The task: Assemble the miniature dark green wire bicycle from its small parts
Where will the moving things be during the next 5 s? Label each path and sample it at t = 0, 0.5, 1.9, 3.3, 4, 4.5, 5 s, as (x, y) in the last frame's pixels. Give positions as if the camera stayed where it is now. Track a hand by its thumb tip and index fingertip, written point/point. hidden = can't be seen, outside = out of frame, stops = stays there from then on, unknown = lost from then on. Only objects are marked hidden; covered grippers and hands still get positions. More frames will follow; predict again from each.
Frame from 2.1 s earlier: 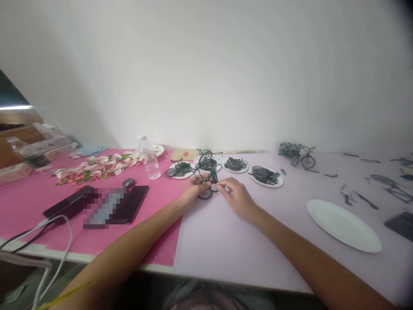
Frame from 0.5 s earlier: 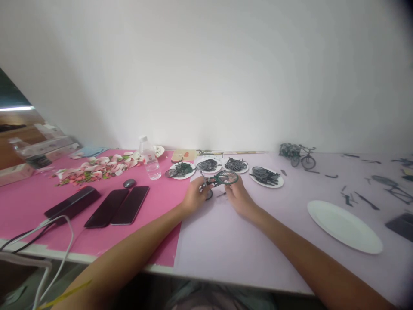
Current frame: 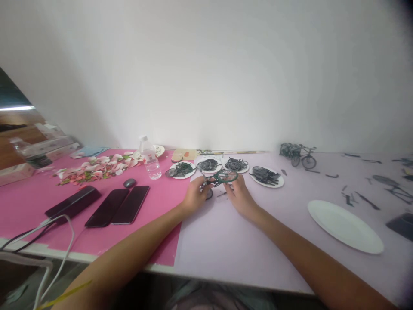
left hand: (212, 184)/(213, 181) (211, 184)/(213, 180) (211, 183)/(212, 179) (210, 184)/(213, 181) (216, 187)/(218, 185) (217, 189)/(219, 187) (217, 190)/(219, 189)

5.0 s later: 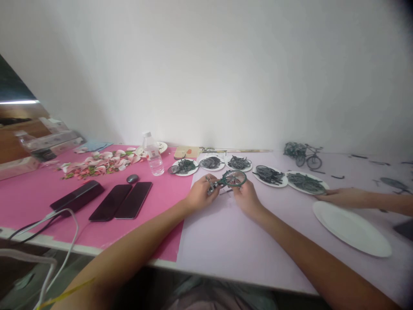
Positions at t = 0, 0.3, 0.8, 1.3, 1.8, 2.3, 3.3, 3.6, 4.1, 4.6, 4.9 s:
miniature dark green wire bicycle: (225, 180) (226, 179) (225, 176) (225, 176) (224, 175) (221, 171) (218, 170) (215, 169) (213, 168) stops
left hand: (220, 188)/(223, 187) (220, 186)/(221, 183) (221, 184)/(221, 179) (220, 184)/(221, 180) (221, 184)/(221, 180) (220, 181)/(219, 179) (218, 180)/(217, 179) (217, 177)/(215, 177) (215, 177)/(213, 176) stops
right hand: (230, 181)/(228, 178) (231, 179)/(230, 176) (233, 176)/(232, 176) (234, 174)/(232, 174) (233, 176)/(231, 175) (229, 178)/(232, 174) (227, 180)/(230, 177) (228, 182)/(230, 181) (226, 193)/(228, 195) (224, 191)/(220, 185) (223, 191)/(218, 186)

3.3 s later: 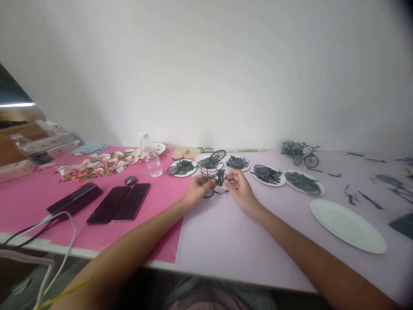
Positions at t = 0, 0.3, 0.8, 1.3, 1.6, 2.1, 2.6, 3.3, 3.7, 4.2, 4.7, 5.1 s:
miniature dark green wire bicycle: (216, 171) (213, 169) (211, 168) (209, 166) (209, 166) (209, 167) (212, 167) (208, 164) stops
left hand: (216, 180)/(215, 180) (215, 178)/(213, 177) (213, 177)/(211, 176) (212, 176)/(210, 175) (212, 176)/(209, 175) (212, 176)/(209, 175) (213, 177)/(212, 177) (210, 174)/(208, 174) stops
right hand: (225, 180)/(228, 177) (226, 182)/(228, 181) (224, 193)/(226, 195) (222, 191)/(219, 185) (221, 191)/(216, 186) (219, 189)/(219, 185) (216, 191)/(216, 191) (249, 163)/(251, 161) (230, 189)/(228, 187) (238, 178)/(233, 177) (237, 183)/(233, 187) (236, 181)/(236, 185)

